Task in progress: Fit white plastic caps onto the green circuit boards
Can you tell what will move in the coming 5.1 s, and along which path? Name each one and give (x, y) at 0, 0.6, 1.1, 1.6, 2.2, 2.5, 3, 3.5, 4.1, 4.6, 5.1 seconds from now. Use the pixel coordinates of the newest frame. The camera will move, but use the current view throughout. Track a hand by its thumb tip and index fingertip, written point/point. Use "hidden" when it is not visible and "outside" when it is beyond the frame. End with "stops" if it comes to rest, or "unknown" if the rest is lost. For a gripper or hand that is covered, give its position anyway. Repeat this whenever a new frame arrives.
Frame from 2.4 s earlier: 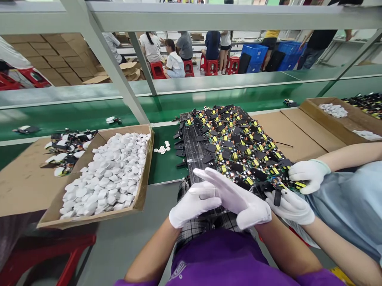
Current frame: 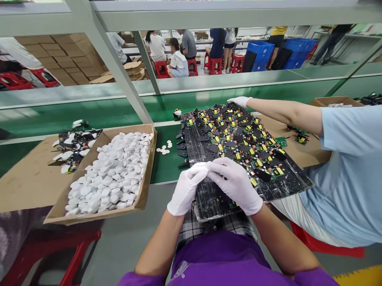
white rubber finger cot: (208, 166) (216, 172) (216, 173) (218, 178) (228, 168) (223, 176) (222, 177) (219, 179) (218, 176) (223, 180) (225, 180)
left hand: (207, 171)/(212, 170) (208, 174)/(215, 174) (204, 174)/(211, 174) (214, 180)/(216, 178) (207, 175)/(204, 169) (216, 179)/(217, 178) (213, 177)/(212, 176) (216, 179)/(218, 182) (212, 176)/(209, 185) (221, 181)/(213, 186) (221, 180)/(218, 181)
right hand: (209, 172)/(201, 167) (220, 174)/(221, 177) (220, 173)/(221, 177) (220, 176)/(222, 182) (234, 168)/(234, 175) (230, 172)/(231, 179) (232, 173)/(233, 180) (225, 181)/(227, 189) (230, 174)/(229, 180) (217, 181)/(214, 179) (217, 184)/(216, 172)

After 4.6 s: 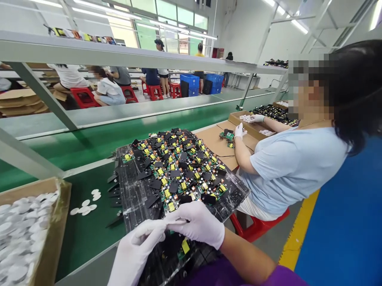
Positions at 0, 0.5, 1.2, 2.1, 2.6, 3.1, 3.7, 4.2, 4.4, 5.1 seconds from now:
white rubber finger cot: (171, 222) (175, 221) (166, 224) (169, 234) (157, 245) (142, 259) (149, 235) (149, 230) (159, 224) (151, 232)
left hand: (167, 227)/(163, 236) (170, 224)/(169, 224) (170, 225)/(169, 233) (173, 236)/(177, 236) unknown
right hand: (163, 229)/(162, 226) (164, 233)/(162, 216) (169, 226)/(167, 225) (176, 239)/(172, 238) unknown

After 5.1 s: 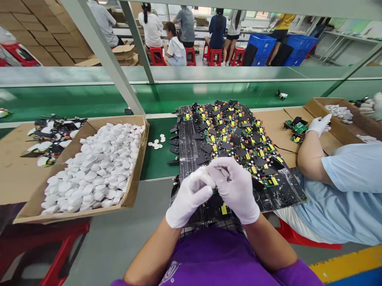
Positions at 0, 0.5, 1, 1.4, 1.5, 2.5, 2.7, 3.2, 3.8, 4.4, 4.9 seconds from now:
white rubber finger cot: (208, 178) (208, 170) (207, 167) (203, 164) (205, 166) (202, 167) (202, 168) (193, 168) (202, 167) (194, 174) (181, 170)
left hand: (216, 190)/(213, 194) (209, 177)/(204, 155) (203, 171)/(203, 171) (205, 174)/(204, 177) (204, 174)/(202, 178) (204, 177)/(195, 182) (199, 174)/(194, 180) (196, 173)/(194, 172) (194, 171)/(195, 167) (201, 172)/(198, 170) (182, 162)/(191, 170)
right hand: (210, 169)/(211, 168) (211, 166)/(211, 169) (216, 161)/(216, 154) (206, 176)/(206, 173) (207, 171)/(209, 176) (204, 176)/(205, 178) (202, 180)/(202, 183) (198, 186)/(197, 170) (202, 178)/(201, 181) (196, 191)/(195, 193) (193, 196)/(193, 200)

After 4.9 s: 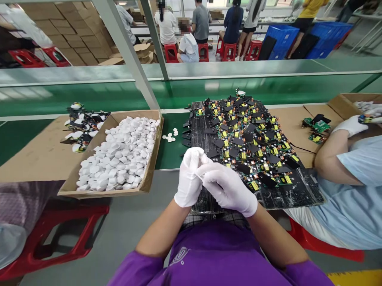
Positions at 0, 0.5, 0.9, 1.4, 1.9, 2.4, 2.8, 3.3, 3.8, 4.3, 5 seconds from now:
white rubber finger cot: (195, 160) (194, 162) (198, 163) (164, 163) (158, 164) (143, 168) (188, 175) (197, 177) (195, 179) (201, 184) (202, 176)
white rubber finger cot: hidden hidden hidden hidden hidden (180, 138) (199, 160) (207, 163) (210, 172) (213, 175) (214, 169)
left hand: (196, 151)/(203, 161) (192, 152)/(187, 146) (202, 154)/(203, 156) (167, 154)/(171, 152) (157, 155)/(166, 153) (136, 160)/(171, 146) (195, 167)/(196, 158) (208, 169)/(208, 169) (202, 171)/(217, 175) (211, 176)/(222, 186) (213, 167)/(214, 167)
right hand: (205, 184)/(205, 188) (204, 174)/(200, 167) (202, 179)/(199, 177) (190, 192)/(179, 187) (170, 146)/(176, 141) (180, 137)/(183, 141) (201, 160)/(200, 162) (211, 171)/(204, 161) (208, 183)/(206, 161) (215, 177)/(213, 173) (215, 176)/(212, 168)

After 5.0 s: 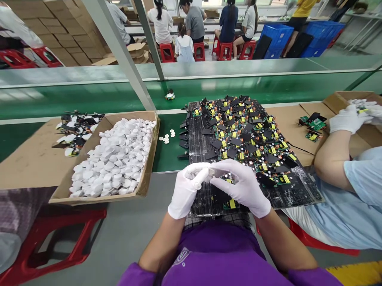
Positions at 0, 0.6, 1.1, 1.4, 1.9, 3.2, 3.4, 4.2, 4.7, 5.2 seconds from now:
white rubber finger cot: (200, 178) (202, 179) (203, 183) (200, 182) (206, 185) (205, 185) (210, 180) (197, 176) (206, 182) (205, 177)
white rubber finger cot: (211, 171) (212, 172) (215, 173) (212, 174) (213, 173) (221, 167) (223, 171) (226, 168) (222, 171) (214, 168)
left hand: (211, 169)/(212, 168) (211, 172)/(210, 171) (215, 177)/(219, 175) (208, 175)/(206, 172) (216, 180)/(215, 168) (216, 181)/(213, 160) (220, 177)/(224, 172) (205, 170)/(206, 166) (217, 178)/(217, 164) (213, 170)/(211, 162)
right hand: (212, 178)/(209, 170) (214, 175)/(213, 178) (215, 173)/(215, 177) (215, 175)/(218, 179) (215, 176)/(216, 180) (225, 169)/(226, 177) (223, 171)/(224, 178) (236, 164)/(235, 172) (234, 166)/(230, 173) (229, 166)/(230, 158)

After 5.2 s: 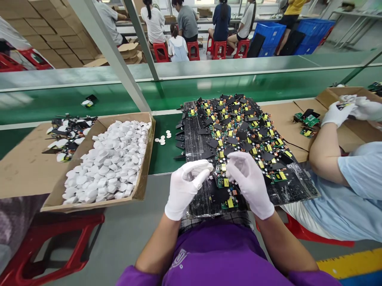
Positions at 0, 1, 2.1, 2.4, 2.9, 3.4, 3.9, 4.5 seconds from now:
white rubber finger cot: (201, 178) (206, 182) (203, 176) (199, 180) (201, 181) (205, 184) (201, 180) (209, 175)
white rubber finger cot: (210, 168) (216, 170) (213, 169) (210, 173) (210, 172) (211, 166) (213, 169) (221, 162)
left hand: (210, 171)/(207, 163) (212, 171)/(214, 170) (209, 168)/(209, 167) (209, 172)/(207, 172) (210, 173)/(210, 173) (211, 176)/(212, 167) (208, 170)/(208, 175) (216, 166)/(216, 169)
right hand: (225, 166)/(226, 158) (220, 169)/(219, 171) (218, 174)/(219, 173) (222, 175)/(218, 171) (214, 178)/(211, 174) (215, 174)/(214, 174) (215, 168)/(217, 171) (224, 163)/(223, 164)

